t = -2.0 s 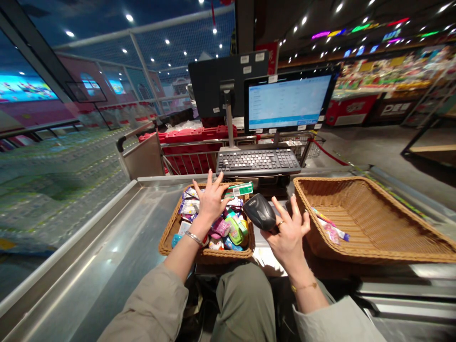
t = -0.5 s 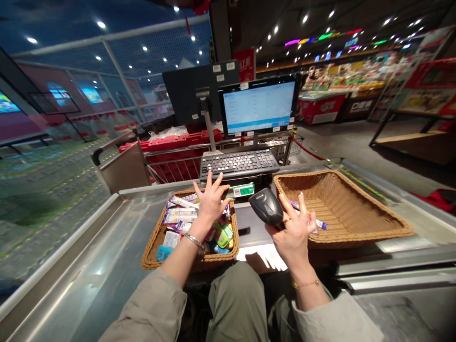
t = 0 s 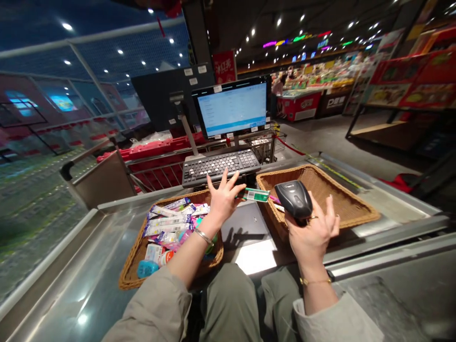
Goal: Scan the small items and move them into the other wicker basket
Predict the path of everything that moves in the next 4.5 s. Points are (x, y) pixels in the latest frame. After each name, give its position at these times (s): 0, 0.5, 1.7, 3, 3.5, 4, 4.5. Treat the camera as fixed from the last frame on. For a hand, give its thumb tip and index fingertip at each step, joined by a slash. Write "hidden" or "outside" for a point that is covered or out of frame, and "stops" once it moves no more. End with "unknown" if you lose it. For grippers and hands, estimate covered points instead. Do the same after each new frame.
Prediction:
black handheld barcode scanner: (294, 199) (318, 200) (261, 203) (246, 207) (244, 208) (239, 211) (238, 212)
green gum pack: (256, 196) (283, 197) hidden hidden hidden hidden hidden
white and purple candy stick: hidden hidden hidden (177, 214) (197, 202) (214, 194) (218, 193)
left hand: (241, 197)/(245, 187) (267, 191)/(277, 175) (187, 214)/(190, 202) (169, 221)/(169, 218) (187, 209)/(184, 206) (204, 203)/(201, 202) (208, 202)/(205, 202)
right hand: (286, 211)/(302, 196) (305, 208)/(329, 198) (256, 214)/(265, 202) (241, 218)/(248, 209) (242, 220)/(246, 211) (242, 222)/(242, 215) (241, 223)/(241, 215)

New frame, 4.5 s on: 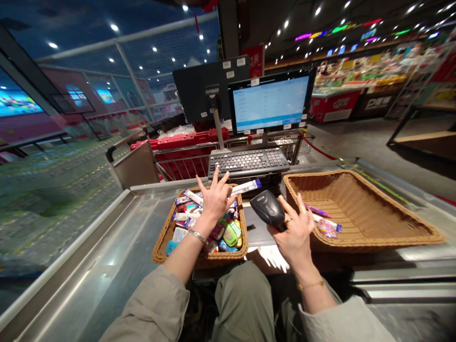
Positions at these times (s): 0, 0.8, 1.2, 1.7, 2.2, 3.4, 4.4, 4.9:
black handheld barcode scanner: (268, 208) (269, 208) (273, 208) (301, 204) (364, 202) (311, 185) (259, 192) (248, 195)
white and purple candy stick: (247, 187) (248, 187) (251, 186) (267, 185) (296, 195) hidden (300, 193) (300, 193)
white and purple candy stick: hidden hidden hidden hidden hidden hidden (203, 199) (229, 183)
left hand: (235, 195)/(232, 194) (236, 194)/(234, 193) (240, 193)/(237, 193) (257, 190)/(254, 189) (290, 189)/(290, 185) (233, 197)/(237, 188) (197, 201)/(197, 198) (220, 189)/(221, 189)
right hand: (270, 220)/(271, 212) (270, 220)/(271, 212) (275, 220)/(275, 211) (300, 217)/(305, 205) (347, 212)/(373, 202) (303, 195)/(312, 186) (256, 202)/(260, 196) (249, 206)/(250, 196)

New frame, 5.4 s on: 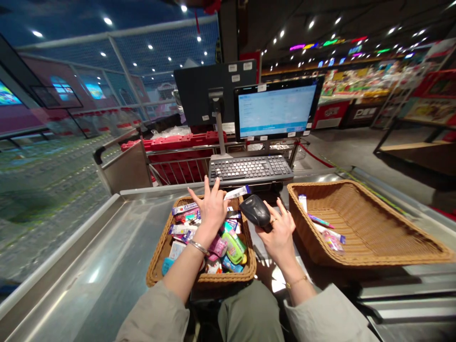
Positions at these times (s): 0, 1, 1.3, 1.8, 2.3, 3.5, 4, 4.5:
black handheld barcode scanner: (256, 211) (289, 206) (311, 204) (349, 205) (388, 211) (345, 207) (309, 207) (303, 208)
white and purple candy stick: (237, 193) (255, 191) (267, 191) (285, 192) (314, 206) hidden hidden hidden
left hand: (227, 198)/(227, 197) (245, 196)/(244, 194) (255, 195)/(254, 193) (273, 195)/(274, 191) (301, 199)/(304, 197) (249, 216)/(252, 202) (208, 223)/(212, 210) (197, 234)/(201, 225)
right hand: (258, 223)/(257, 213) (289, 219)/(290, 209) (308, 216)/(313, 206) (341, 216)/(348, 210) (374, 220)/(383, 219) (333, 217)/(341, 212) (301, 219)/(308, 211) (294, 219)/(301, 212)

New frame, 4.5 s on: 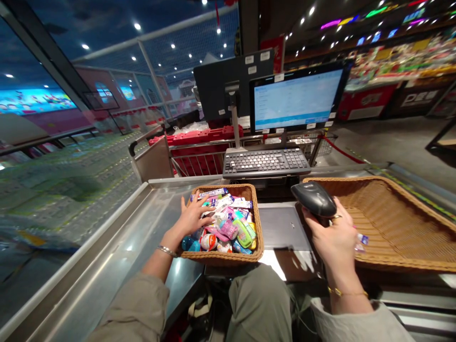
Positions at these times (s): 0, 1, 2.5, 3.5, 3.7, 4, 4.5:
black handheld barcode scanner: (314, 199) (315, 200) (301, 204) (291, 207) (291, 207) (294, 208) (308, 204)
pink candy bottle with pale blue cap: hidden hidden (256, 192) (267, 185) (268, 185) (272, 184) (280, 183)
left hand: (211, 218)/(215, 211) (237, 236)/(238, 226) (250, 198)/(251, 188) (262, 192)/(262, 182) (262, 194)/(262, 181) (264, 192)/(265, 181) (269, 190)/(270, 179)
right hand: (304, 209)/(312, 204) (305, 209)/(312, 204) (299, 217)/(302, 209) (295, 221)/(294, 215) (295, 221)/(294, 215) (296, 220)/(295, 212) (308, 218)/(311, 204)

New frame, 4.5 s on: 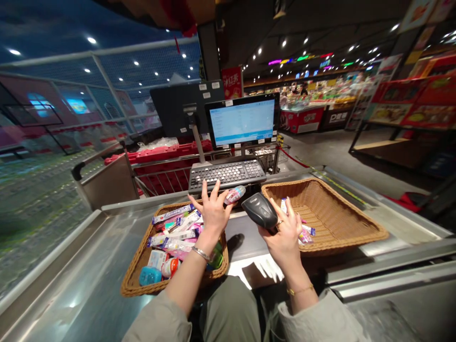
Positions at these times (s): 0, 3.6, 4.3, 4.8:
black handheld barcode scanner: (260, 211) (264, 210) (257, 212) (249, 216)
pink candy bottle with pale blue cap: (235, 195) (300, 230) stops
white and purple candy stick: hidden (185, 225) (215, 203) (226, 200)
left hand: (230, 202)/(229, 192) (175, 231)/(178, 225) (204, 210)/(204, 208) (216, 207)/(216, 204)
right hand: (261, 224)/(263, 210) (257, 220)/(265, 212) (257, 224)/(259, 212) (252, 229)/(252, 219)

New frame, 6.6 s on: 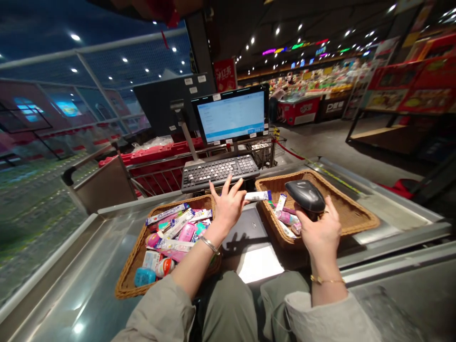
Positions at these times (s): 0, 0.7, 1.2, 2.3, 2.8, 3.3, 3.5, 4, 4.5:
black handheld barcode scanner: (305, 196) (335, 200) (311, 197) hidden hidden hidden (248, 205) (242, 208) (241, 209)
white and purple candy stick: (257, 196) (288, 210) stops
white and purple candy stick: hidden hidden hidden hidden (182, 220) (197, 205) (205, 199) (219, 191) (224, 191)
left hand: (246, 199)/(247, 195) (266, 195)/(275, 184) (231, 210)/(234, 198) (176, 231)/(179, 227) (175, 231)/(180, 227) (187, 215)/(190, 207) (195, 209)/(197, 199) (207, 201)/(212, 192) (213, 200)/(218, 191)
right hand: (295, 206)/(306, 201) (320, 205)/(334, 208) (298, 205)/(309, 204) unknown

